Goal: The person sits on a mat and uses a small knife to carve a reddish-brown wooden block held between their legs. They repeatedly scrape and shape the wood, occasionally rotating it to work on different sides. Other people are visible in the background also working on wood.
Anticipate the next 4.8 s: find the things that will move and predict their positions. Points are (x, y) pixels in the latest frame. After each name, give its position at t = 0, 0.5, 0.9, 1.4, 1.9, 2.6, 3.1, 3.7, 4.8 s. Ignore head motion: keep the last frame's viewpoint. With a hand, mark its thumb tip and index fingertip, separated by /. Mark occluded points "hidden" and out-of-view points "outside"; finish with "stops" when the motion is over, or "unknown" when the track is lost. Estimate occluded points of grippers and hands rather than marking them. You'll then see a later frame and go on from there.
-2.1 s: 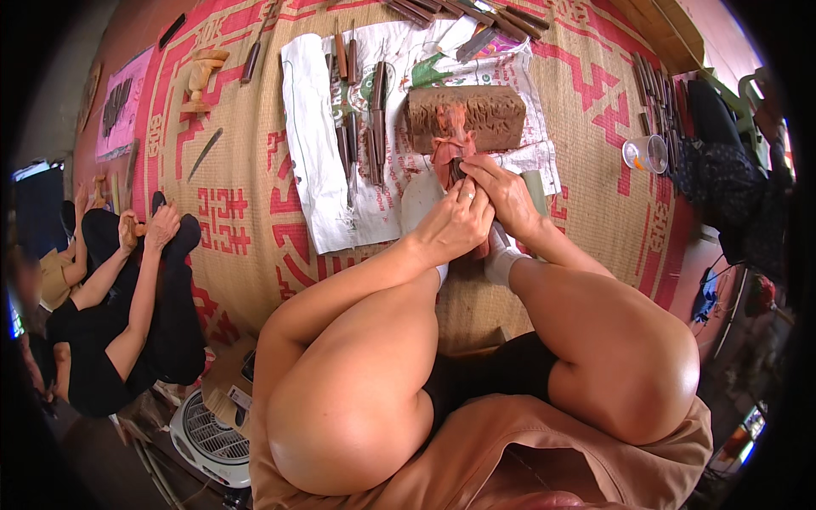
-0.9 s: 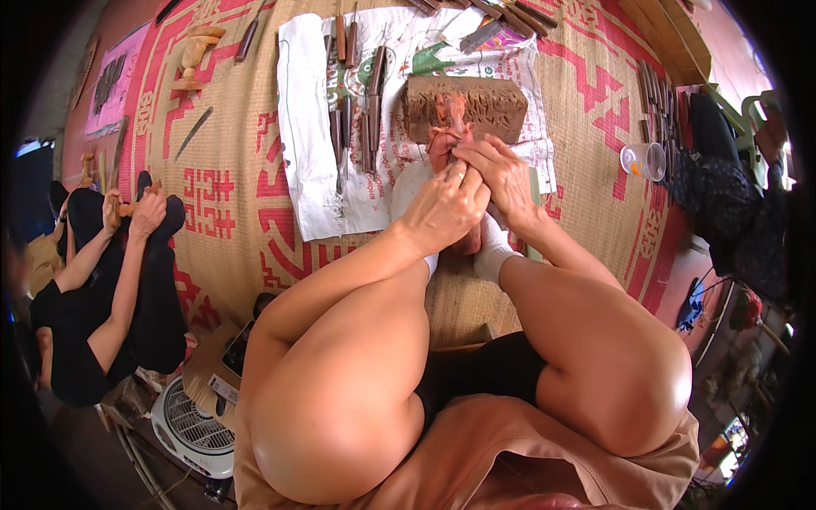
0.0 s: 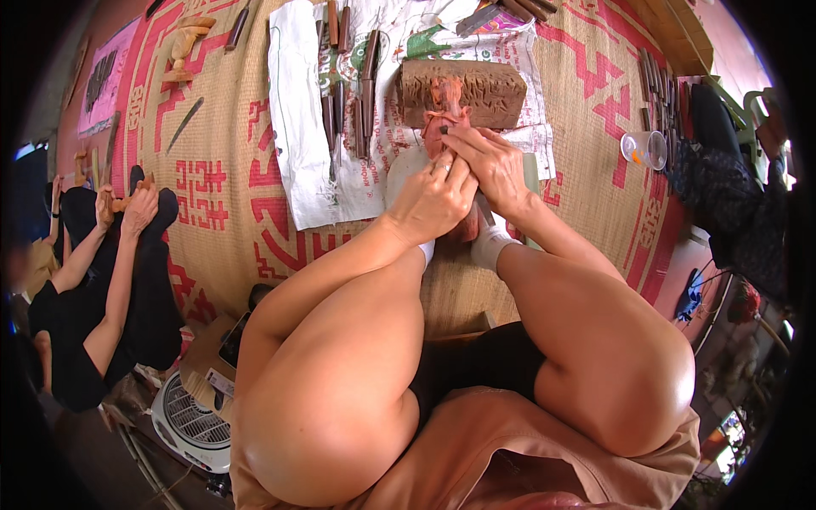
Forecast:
dark flat metal carving chisel: (471, 180) (474, 173) (477, 184) (473, 182) (471, 178) (473, 189) (492, 211) (530, 164) (529, 163)
left hand: (461, 188)/(460, 176) (471, 180)/(468, 171) (468, 191)/(467, 179) (462, 187)/(464, 172) (460, 188)/(463, 173) (461, 193)/(462, 179) (475, 215)/(481, 202) (457, 180)/(448, 131) (452, 191)/(441, 136)
right hand: (463, 164)/(452, 138) (463, 159)/(452, 134) (465, 170)/(457, 144) (461, 165)/(452, 138) (463, 166)/(452, 139) (460, 167)/(451, 140) (463, 217)/(460, 202) (502, 153)/(503, 149) (495, 161)/(496, 167)

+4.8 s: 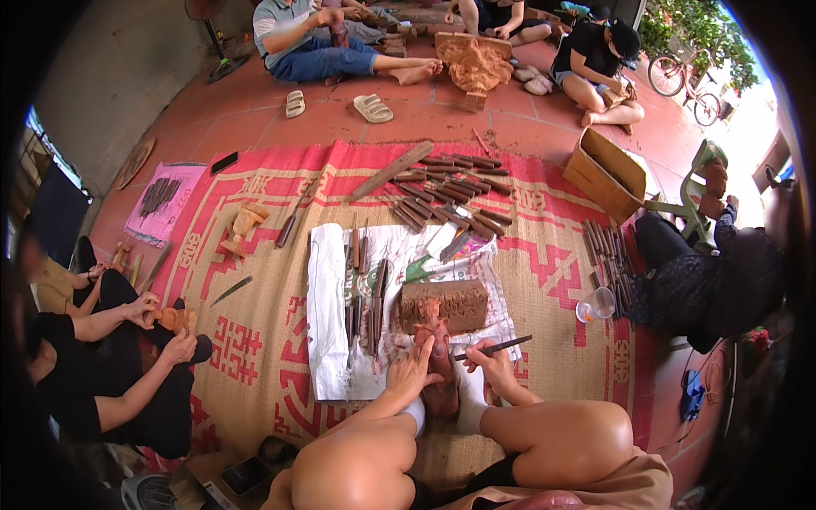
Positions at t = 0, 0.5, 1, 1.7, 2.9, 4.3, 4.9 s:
dark flat metal carving chisel: (495, 347) (497, 351) (474, 357) (460, 357) (448, 360) (465, 273) (431, 303)
left hand: (440, 377)/(430, 336) (433, 385)/(439, 344) (448, 394)/(452, 377) (455, 397)/(451, 347) (439, 389)/(442, 349) (404, 332)/(387, 314) (425, 315)/(420, 304)
right hand: (469, 350)/(471, 354) (472, 355)/(473, 349) (453, 350)/(457, 345) (440, 347)/(445, 343) (434, 349)/(444, 351) (461, 303)/(457, 300) (426, 325)/(427, 312)

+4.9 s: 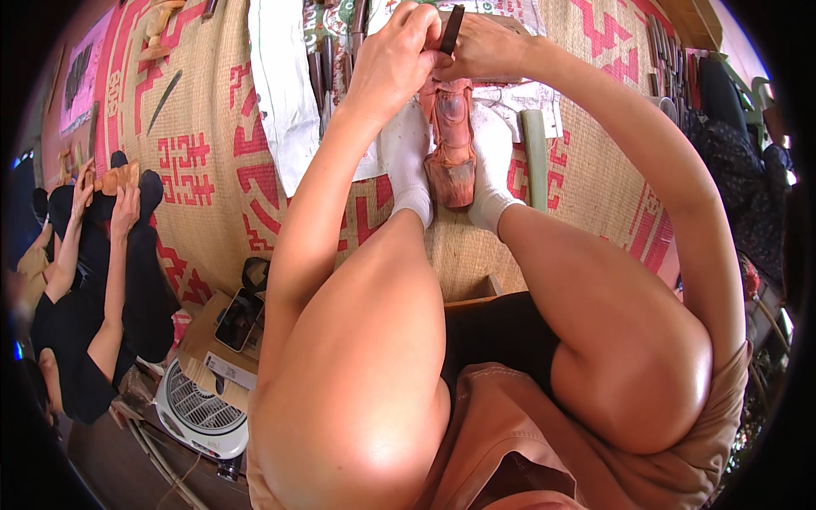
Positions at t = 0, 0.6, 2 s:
left hand: (440, 53)/(432, 34) (443, 49)/(459, 4) (444, 52)/(452, 33)

